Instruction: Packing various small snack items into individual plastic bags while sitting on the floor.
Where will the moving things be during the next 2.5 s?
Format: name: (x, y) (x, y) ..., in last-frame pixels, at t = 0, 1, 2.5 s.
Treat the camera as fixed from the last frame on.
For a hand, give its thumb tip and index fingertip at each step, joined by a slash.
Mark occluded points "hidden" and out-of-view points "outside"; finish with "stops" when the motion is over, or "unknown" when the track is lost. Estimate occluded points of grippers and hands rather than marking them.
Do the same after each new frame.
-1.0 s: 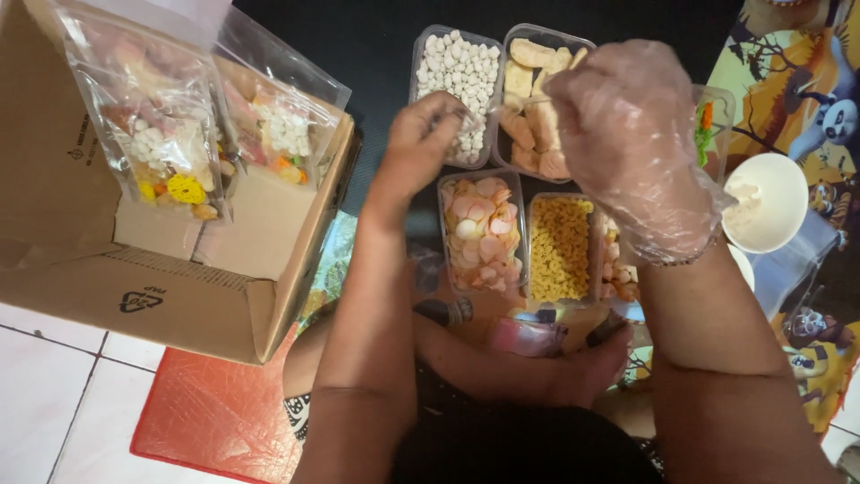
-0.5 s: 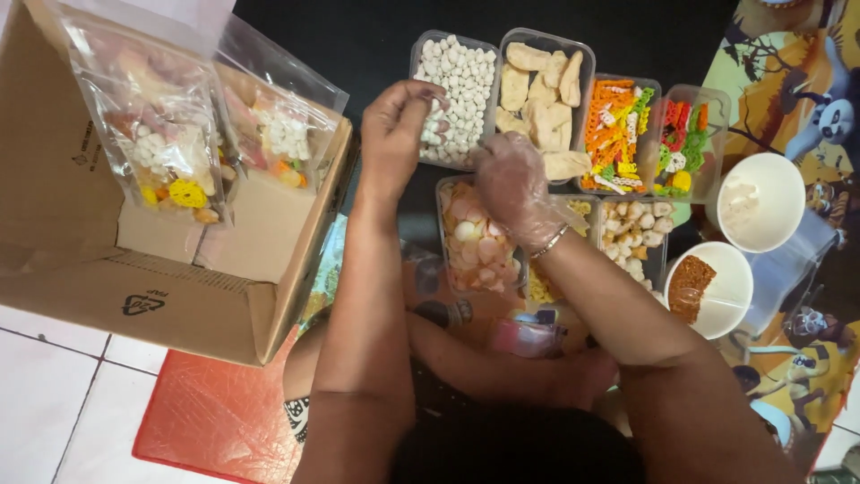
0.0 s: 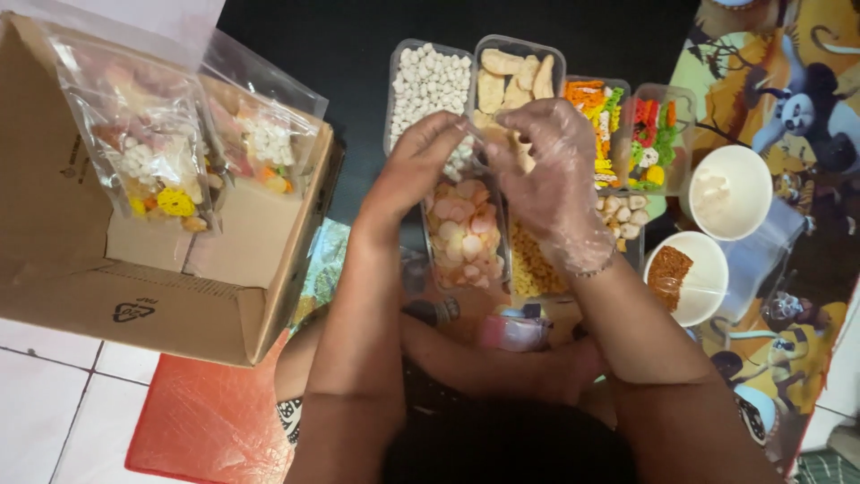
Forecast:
small clear plastic bag of white snack pieces: (460, 153) (574, 337) (613, 461)
left hand: (458, 126)/(470, 129) (586, 306)/(596, 304) (601, 469)/(617, 442)
right hand: (490, 143)/(497, 122) (595, 336)/(615, 323) outside/(645, 476)

